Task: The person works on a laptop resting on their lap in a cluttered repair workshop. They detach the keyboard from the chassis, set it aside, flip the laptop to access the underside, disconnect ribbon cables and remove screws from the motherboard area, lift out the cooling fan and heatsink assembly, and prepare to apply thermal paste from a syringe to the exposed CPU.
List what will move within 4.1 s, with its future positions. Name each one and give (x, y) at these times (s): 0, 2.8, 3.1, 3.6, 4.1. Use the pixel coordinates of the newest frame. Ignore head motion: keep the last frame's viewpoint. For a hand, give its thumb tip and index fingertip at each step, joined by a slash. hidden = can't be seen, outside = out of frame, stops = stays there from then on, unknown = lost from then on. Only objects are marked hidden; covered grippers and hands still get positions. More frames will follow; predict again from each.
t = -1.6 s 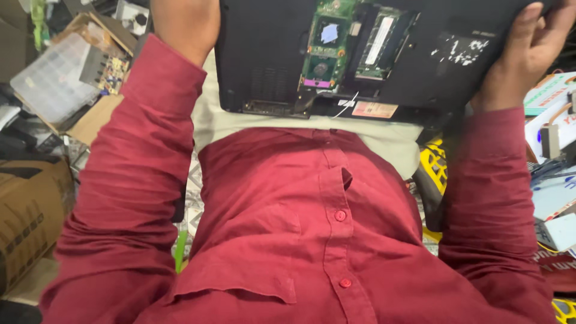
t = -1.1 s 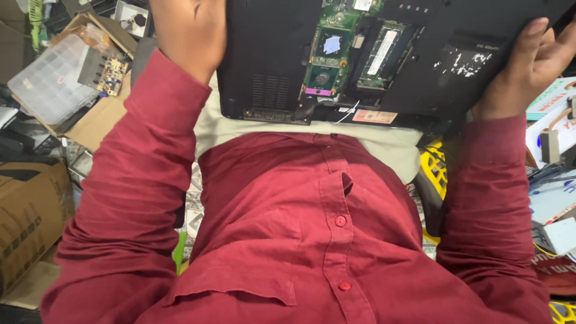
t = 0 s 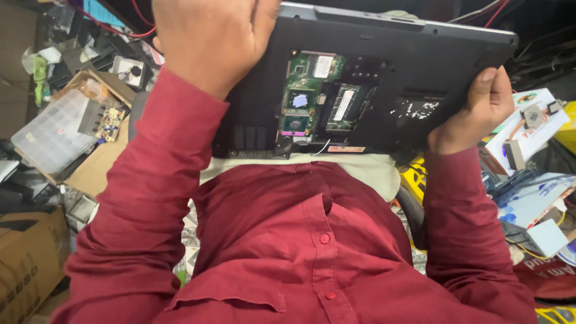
black laptop with open underside: (347, 88) (312, 77) stops
white and black antenna wires: (323, 148) (315, 132) (329, 131) (322, 130) (314, 129)
right hand: (492, 70)/(471, 66) (321, 123)/(318, 116) (334, 120)/(329, 112) (348, 126)/(342, 110) (339, 127)/(332, 118)

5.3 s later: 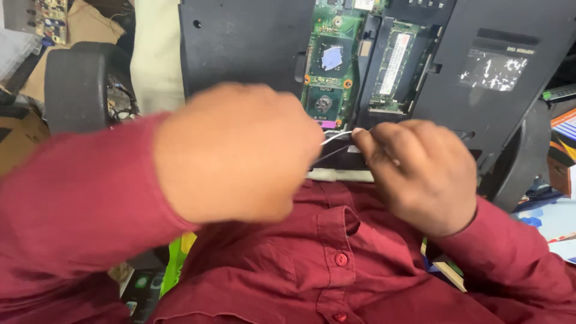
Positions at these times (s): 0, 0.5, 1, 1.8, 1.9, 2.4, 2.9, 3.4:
white and black antenna wires: (336, 139) hidden hidden (396, 188) (367, 177) (398, 163) (378, 153) (358, 96)
left hand: (270, 175)/(263, 162) (378, 61)/(378, 34) (362, 121)/(358, 98) (374, 152)/(397, 132) (361, 147)/(386, 130) (391, 136)/(384, 120) (407, 104)/(393, 95) (356, 43)/(358, 37)
right hand: (363, 144)/(359, 130) (387, 136)/(386, 125) (397, 153)/(390, 135) (376, 169)/(376, 156) (376, 166)/(375, 153) (392, 157)/(382, 135) (374, 145)/(379, 137) (366, 146)/(366, 115)

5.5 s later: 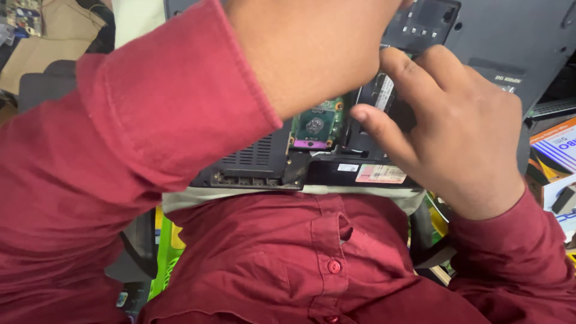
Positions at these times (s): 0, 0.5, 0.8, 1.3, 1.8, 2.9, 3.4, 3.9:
right hand: (357, 115)/(388, 57) (338, 129)/(372, 56) (338, 121)/(377, 59) (352, 111)/(375, 64) (419, 37)/(431, 27) (415, 26)/(415, 16) (420, 28)/(415, 21) (408, 20)/(406, 11)

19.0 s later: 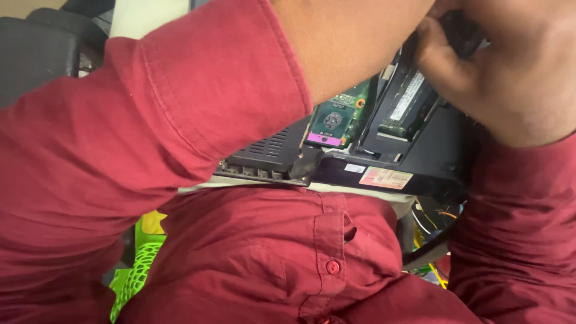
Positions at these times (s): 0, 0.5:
right hand: (447, 43)/(438, 35) (462, 48)/(452, 35)

